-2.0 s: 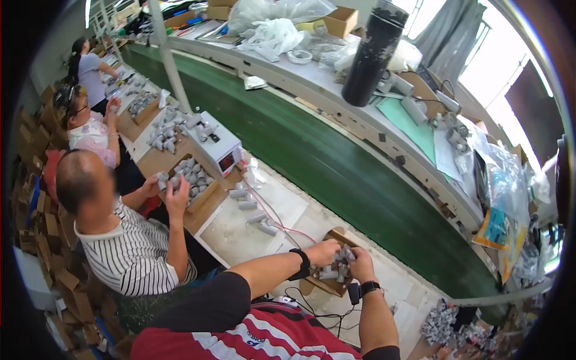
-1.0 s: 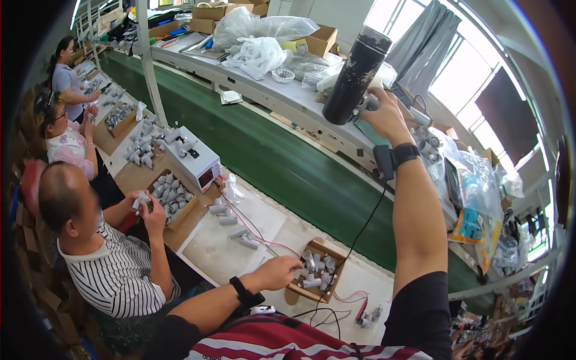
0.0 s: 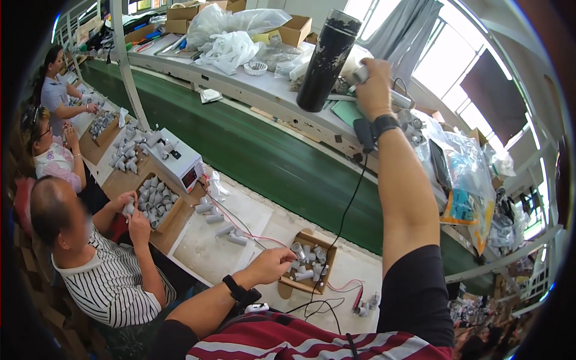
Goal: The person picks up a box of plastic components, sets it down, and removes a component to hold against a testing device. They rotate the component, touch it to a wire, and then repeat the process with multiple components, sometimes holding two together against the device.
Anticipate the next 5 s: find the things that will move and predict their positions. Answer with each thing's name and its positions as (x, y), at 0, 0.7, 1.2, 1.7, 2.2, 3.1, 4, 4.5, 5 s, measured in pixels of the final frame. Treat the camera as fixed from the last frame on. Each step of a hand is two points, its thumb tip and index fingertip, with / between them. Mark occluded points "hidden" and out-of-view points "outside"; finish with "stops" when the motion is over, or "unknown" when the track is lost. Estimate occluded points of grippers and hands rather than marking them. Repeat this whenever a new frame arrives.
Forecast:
gray plastic component: (361, 76) (317, 265) hidden hidden hidden hidden hidden hidden hidden
gray plastic component: hidden hidden hidden (362, 108) (345, 100) (308, 258) hidden hidden hidden
left hand: (289, 261)/(294, 258) (294, 277)/(299, 252) (290, 279)/(295, 262) (288, 269)/(291, 250) (288, 276)/(292, 259) (301, 277)/(309, 247) (279, 273)/(281, 250) stops
right hand: (361, 81)/(364, 63) (305, 267)/(313, 259) (330, 259)/(337, 248) (377, 112)/(399, 99) (352, 109)/(369, 108) (307, 257)/(314, 257) (399, 101)/(404, 89) (384, 90)/(396, 94) (411, 131)/(412, 131)

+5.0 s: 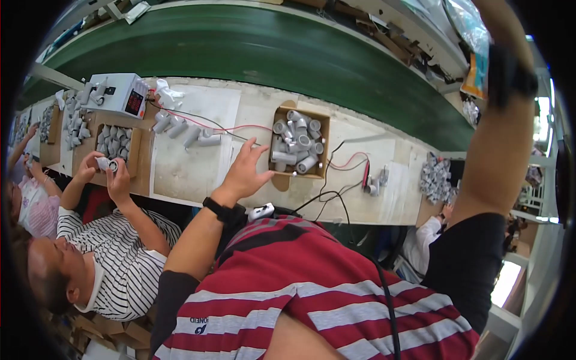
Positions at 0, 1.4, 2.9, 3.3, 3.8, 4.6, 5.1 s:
small cardboard box of gray components: (299, 141) (299, 141) (299, 141) (299, 146) (298, 145) (327, 151) (391, 74)
gray plastic component: outside outside (340, 157) (317, 140) hidden hidden hidden
left hand: (270, 175)/(265, 146) (300, 142)/(294, 114) (274, 149)/(278, 136) (269, 152)/(274, 139) (273, 148)/(280, 131) (291, 164)/(290, 121) (360, 131)/(309, 35)
right hand: outside outside (347, 161)/(351, 150) (321, 163)/(329, 151) (323, 160)/(320, 150) (360, 186)/(365, 152) (468, 110)/(443, 75)

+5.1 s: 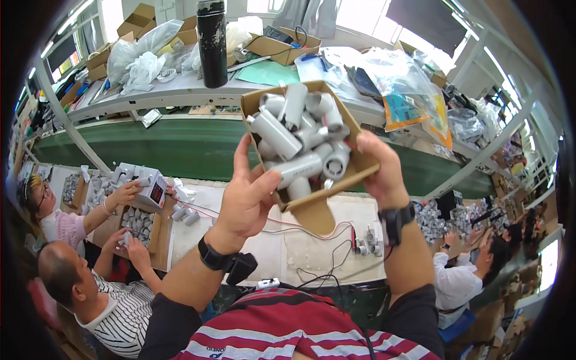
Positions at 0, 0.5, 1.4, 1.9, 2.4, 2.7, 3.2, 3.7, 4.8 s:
small cardboard box of gray components: (306, 142) (278, 78) (281, 70) (285, 71) (294, 73) (288, 74) (296, 69) stops
left hand: (279, 170)/(259, 135) (296, 90)/(249, 91) (290, 97)/(253, 90) (284, 96)/(258, 93) (291, 91)/(244, 80) (287, 98)/(244, 83) (176, 112)/(170, 109) (127, 77)/(125, 81) (93, 73)/(92, 83)
right hand: (365, 138)/(349, 127) (350, 73)/(343, 76) (312, 91)/(329, 73) (326, 113)/(335, 110) (320, 100)/(331, 92) (325, 105)/(336, 91) (351, 192)/(357, 179) (353, 242)/(359, 234) (330, 254)/(334, 247)

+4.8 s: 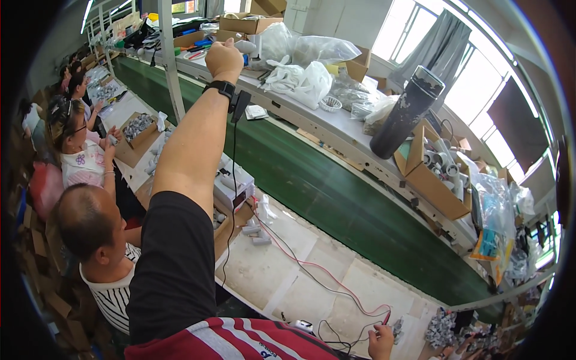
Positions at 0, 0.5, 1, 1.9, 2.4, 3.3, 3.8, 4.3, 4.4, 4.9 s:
gray plastic component: hidden (339, 178) (362, 316) (325, 307) (307, 299) (335, 316) (330, 315) (331, 312) (330, 313) (326, 312)
red and black test leads: (385, 319) (385, 319) (385, 319) (385, 319) (385, 319) (385, 321) (385, 320) (389, 311) (390, 309) (388, 304)
left hand: (235, 39)/(228, 48) (323, 142)/(327, 150) (363, 306)/(365, 307) (327, 311)/(327, 300) (307, 304)/(310, 296) (332, 324)/(333, 313) (328, 323)/(329, 312) (328, 319)/(329, 309) (326, 319)/(328, 309) (323, 317)/(325, 309)
right hand: (370, 333)/(375, 328) (369, 319)/(371, 312) (362, 323)/(363, 316) (357, 351)/(359, 346) (362, 347)/(364, 342) (387, 317)/(391, 313) (388, 314)/(390, 312) (388, 304)/(390, 305) (388, 303)/(390, 303) (383, 300)/(385, 300)

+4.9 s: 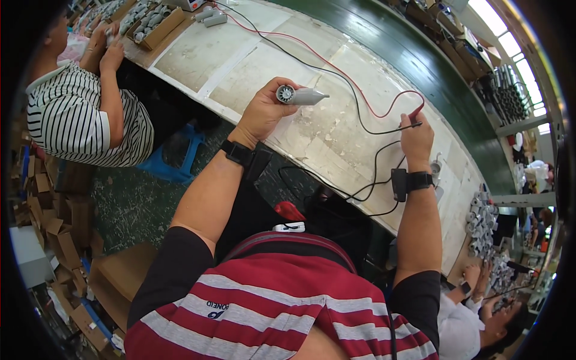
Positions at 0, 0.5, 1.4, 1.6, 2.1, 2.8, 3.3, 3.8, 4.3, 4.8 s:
gray plastic component: (301, 95) (301, 88) (223, 40) (220, 44) (226, 53) (223, 55) (195, 34) (160, 50) (154, 62) (142, 34)
gray plastic component: hidden outside outside outside outside outside outside (176, 33) (167, 45) (159, 22)
red and black test leads: (413, 118) (395, 133) (381, 129) (377, 132) stops
left hand: (297, 109)/(297, 86) (294, 98)/(292, 77) (222, 49)/(216, 34) (218, 53)/(211, 34) (226, 59)/(220, 42) (219, 64)/(217, 51) (195, 21)/(205, 19) (163, 36)/(179, 27) (155, 49)/(174, 46) (142, 23)/(161, 14)
right hand: (404, 115)/(408, 119) (399, 119)/(397, 123) (382, 122)/(397, 107) (375, 82)/(383, 55) outside outside outside outside outside outside/(195, 4)

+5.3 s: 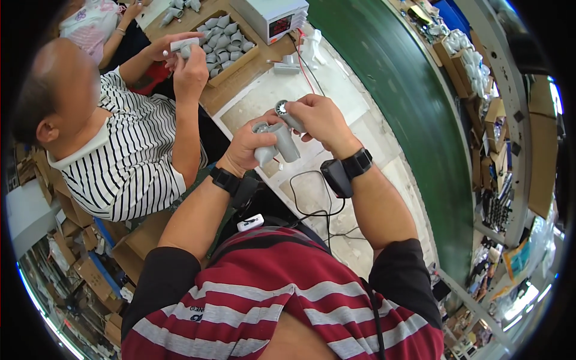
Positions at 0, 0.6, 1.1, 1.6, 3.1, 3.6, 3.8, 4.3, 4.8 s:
gray plastic component: (264, 148) (272, 158) (260, 152) (274, 170) (254, 179) (238, 177) (234, 177) (227, 184) (249, 164)
gray plastic component: (285, 143) (292, 155) (282, 151) (293, 170) (275, 179) (255, 173) (251, 175) (241, 188) (257, 188)
gray plastic component: (290, 115) (285, 126) (289, 123) (297, 138) (299, 161) (287, 158) (283, 163) (273, 183) (285, 176)
left hand: (271, 136)/(284, 126) (286, 155)/(289, 140) (271, 149)/(284, 134) (290, 180)/(294, 159) (260, 169)/(281, 164) (239, 160)/(268, 161) (229, 167)/(263, 164) (222, 176)/(254, 172) (238, 186)/(264, 179)
right hand: (289, 107)/(293, 113) (287, 126)/(291, 123) (292, 138)/(297, 118) (315, 144)/(304, 128) (295, 137)/(294, 138) (294, 131)/(290, 137) (289, 134)/(288, 142) (278, 162)/(279, 161) (287, 188)/(288, 177)

